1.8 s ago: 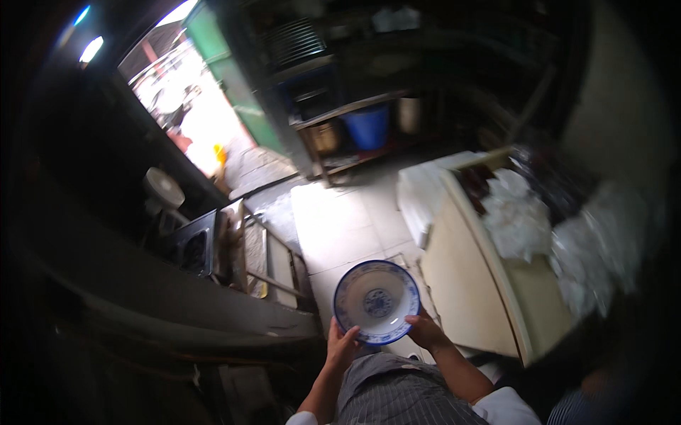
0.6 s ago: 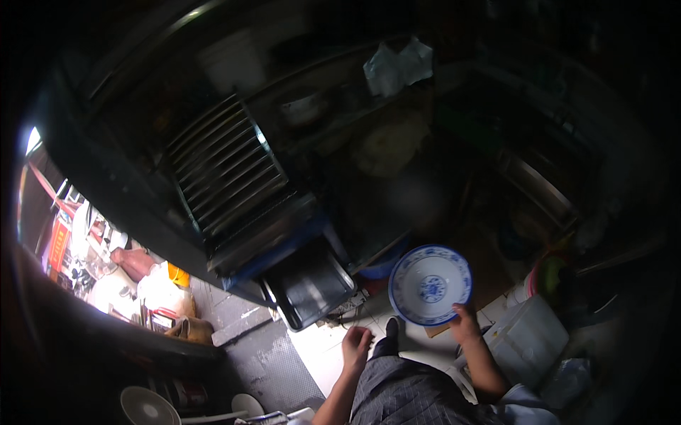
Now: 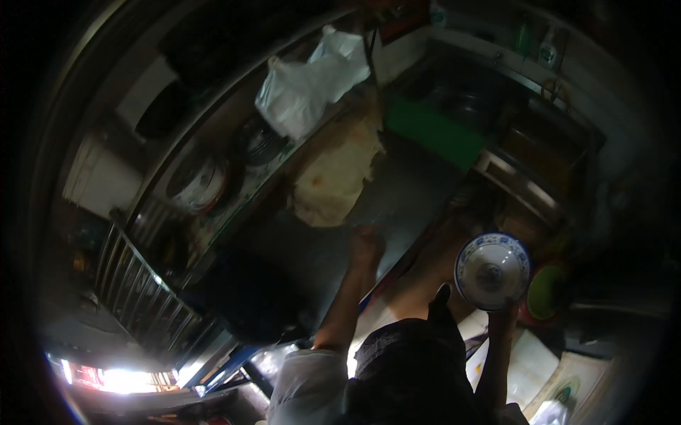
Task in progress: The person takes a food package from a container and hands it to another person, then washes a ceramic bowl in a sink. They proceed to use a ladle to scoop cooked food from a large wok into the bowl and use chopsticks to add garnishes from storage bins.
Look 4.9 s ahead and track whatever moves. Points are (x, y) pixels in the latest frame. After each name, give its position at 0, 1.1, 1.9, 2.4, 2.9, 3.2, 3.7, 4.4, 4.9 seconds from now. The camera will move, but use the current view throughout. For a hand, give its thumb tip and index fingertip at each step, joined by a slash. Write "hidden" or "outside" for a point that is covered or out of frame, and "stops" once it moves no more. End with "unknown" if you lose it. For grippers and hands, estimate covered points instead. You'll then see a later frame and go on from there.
blue and white ceramic bowl: (493, 272) (521, 241) (514, 156) (520, 145) (514, 147) (520, 144) (530, 142) (514, 139) (516, 128)
dark scrubbing cloth: hidden (479, 179) (502, 115) (500, 137) (490, 123) (511, 114) (503, 121) hidden hidden
left hand: (376, 238)/(377, 234) (472, 176)/(470, 176) (507, 121)/(505, 112) (501, 145)/(497, 133) (493, 121)/(487, 117) (513, 106)/(509, 104) (514, 134)/(512, 127) (502, 122)/(495, 118) (502, 123)/(495, 124)
right hand: (509, 299)/(508, 284) (533, 262)/(545, 254) (536, 165)/(535, 159) (530, 153)/(542, 147) (529, 163)/(527, 164) (530, 166)/(520, 165) (532, 166)/(528, 167) (529, 156)/(534, 153) (533, 140)/(529, 146)

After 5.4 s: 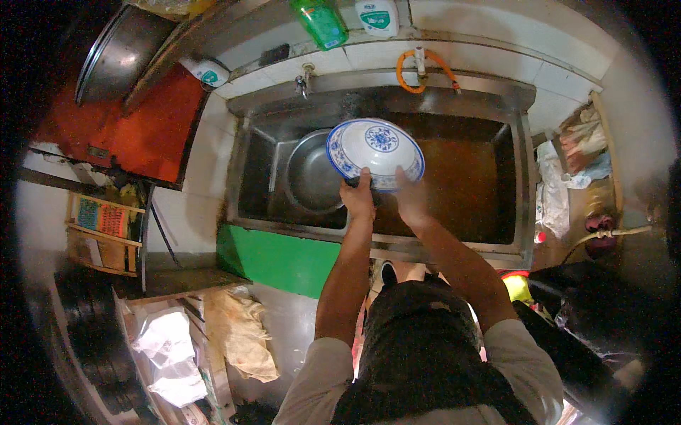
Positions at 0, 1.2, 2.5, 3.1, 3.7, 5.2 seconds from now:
blue and white ceramic bowl: (376, 154) (427, 157) (334, 137) (418, 140) (489, 164) outside
left hand: (365, 168)/(353, 168) (375, 242)/(373, 228) (321, 93)/(317, 91) (388, 149)/(392, 137) (456, 199)/(474, 186) (463, 398)/(464, 399)
right hand: (396, 170)/(398, 162) (438, 181)/(440, 175) (347, 146)/(352, 142) (415, 155)/(423, 146) (503, 192)/(519, 171) outside

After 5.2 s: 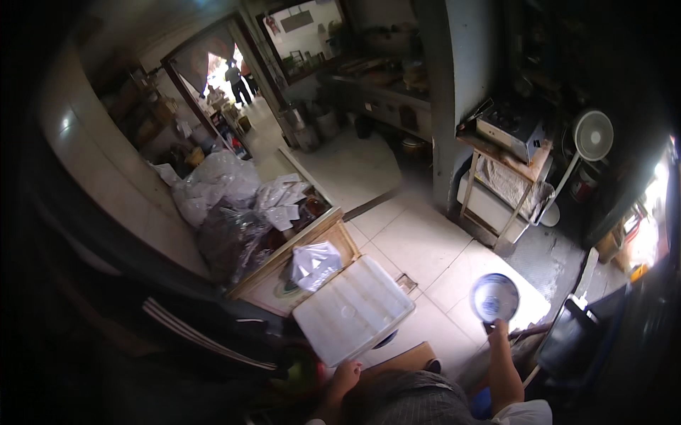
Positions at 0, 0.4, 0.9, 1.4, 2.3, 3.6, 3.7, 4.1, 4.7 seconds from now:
blue and white ceramic bowl: (495, 299) (527, 259) (414, 158) (399, 72) (390, 91) (374, 75) stops
cleaver with yellow handle: hidden hidden hidden (358, 67) (358, 67) (419, 80) (422, 81) (410, 76) (410, 76)
left hand: (357, 370)/(358, 367) (406, 272)/(407, 269) (386, 191)/(385, 189) (354, 194)/(353, 197) (338, 92)/(339, 91) (362, 80)/(365, 81) (358, 82)/(360, 83) (343, 89)/(345, 90) (327, 86)/(332, 90)
right hand: (491, 320)/(495, 315) (529, 266)/(526, 268) (421, 152)/(423, 151) (401, 71)/(401, 68) (382, 86)/(387, 88) (415, 89)/(418, 91) (417, 91)/(420, 92) (399, 87)/(403, 85) (342, 88)/(344, 91)

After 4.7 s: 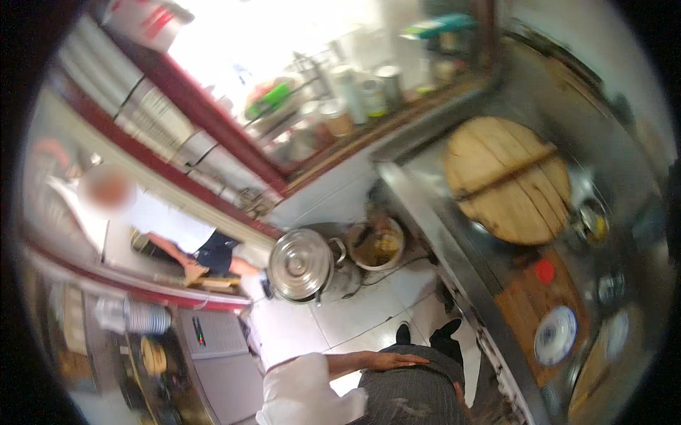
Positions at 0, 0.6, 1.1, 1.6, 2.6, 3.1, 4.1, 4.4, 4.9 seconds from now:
round wooden wok lid: (508, 180) (508, 180) (512, 189) (427, 100) (424, 95) stops
long metal ladle with wooden handle: (570, 242) (570, 242) (570, 242) (570, 242) (554, 207) (503, 191) (492, 178) (491, 158) (479, 173)
left hand: (417, 366)/(428, 366) (421, 311)/(426, 310) (512, 185)/(507, 176) (434, 92)/(430, 92) (480, 182)/(479, 191) (485, 207)/(486, 205) (473, 193)/(473, 196) (478, 173)/(481, 176) (467, 180)/(468, 180)
right hand: (461, 360)/(460, 349) (475, 341)/(474, 329) (448, 363)/(451, 358) (518, 270)/(538, 265) (514, 225)/(510, 226) (489, 209)/(491, 198) (470, 183)/(469, 182) (458, 176)/(457, 176) (468, 179)/(466, 179)

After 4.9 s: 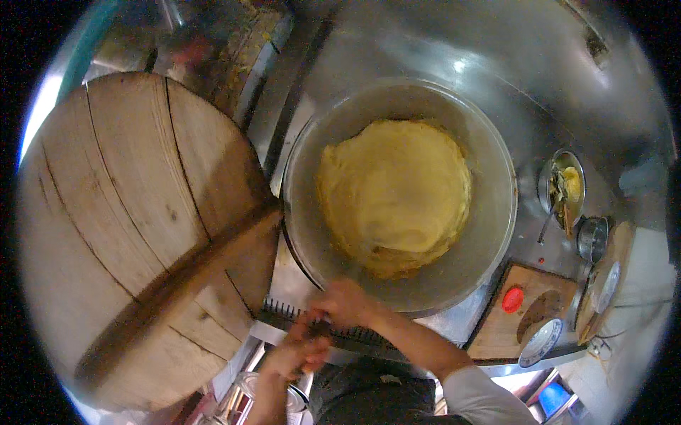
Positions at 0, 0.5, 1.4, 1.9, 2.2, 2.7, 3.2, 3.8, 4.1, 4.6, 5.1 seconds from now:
blue and white ceramic bowl: (541, 342) (541, 342) (541, 342) (541, 342) (541, 342) (541, 342) (541, 342) (412, 319) (313, 324) (294, 297) (313, 325)
long metal ladle with wooden handle: (356, 271) (387, 201) (384, 187) (434, 232) (430, 235) (401, 211) (427, 260) (425, 248) (411, 232) (442, 225) (415, 220)
left hand: (346, 301)/(345, 276) (377, 271)/(375, 251) (395, 244)/(385, 221) (387, 289)/(383, 265) (406, 267)/(404, 244) (388, 286)/(387, 257) (525, 302)/(519, 290) (382, 345)/(390, 327) (277, 328)/(293, 322) (276, 331)/(251, 310) (297, 354)/(281, 330)
right hand: (342, 265)/(339, 265) (343, 244)/(343, 249) (369, 227)/(363, 222) (389, 234)/(383, 232) (380, 238)/(377, 233) (362, 254)/(362, 236) (394, 314)/(391, 307) (423, 276)/(412, 280) (408, 220)/(409, 230) (443, 219)/(447, 218) (407, 216)/(409, 223)

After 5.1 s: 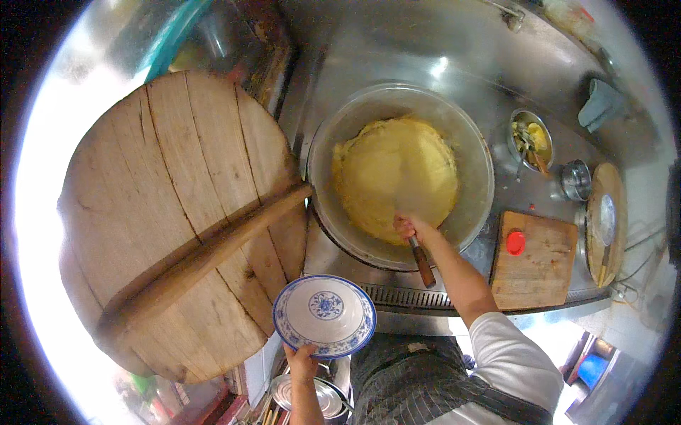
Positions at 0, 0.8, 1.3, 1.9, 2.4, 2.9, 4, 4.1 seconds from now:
blue and white ceramic bowl: (325, 316) (402, 189) (430, 156) (416, 177) (408, 183) (396, 186) (498, 281) (499, 280)
long metal ladle with wooden handle: (405, 212) (526, 289) (466, 262) (471, 259) (454, 255) (491, 254) (442, 248) (442, 248)
left hand: (312, 345)/(296, 325) (359, 209)/(361, 194) (375, 171)/(394, 157) (367, 191)/(387, 175) (361, 196)/(378, 182) (348, 201)/(370, 188) (469, 280)/(465, 264) (476, 278)/(471, 262)
right hand: (399, 211)/(401, 217) (519, 328)/(498, 351) (464, 276)/(465, 285) (456, 287)/(460, 290) (446, 281)/(454, 281) (469, 296)/(458, 296) (529, 252)/(529, 242) (535, 251)/(534, 241)

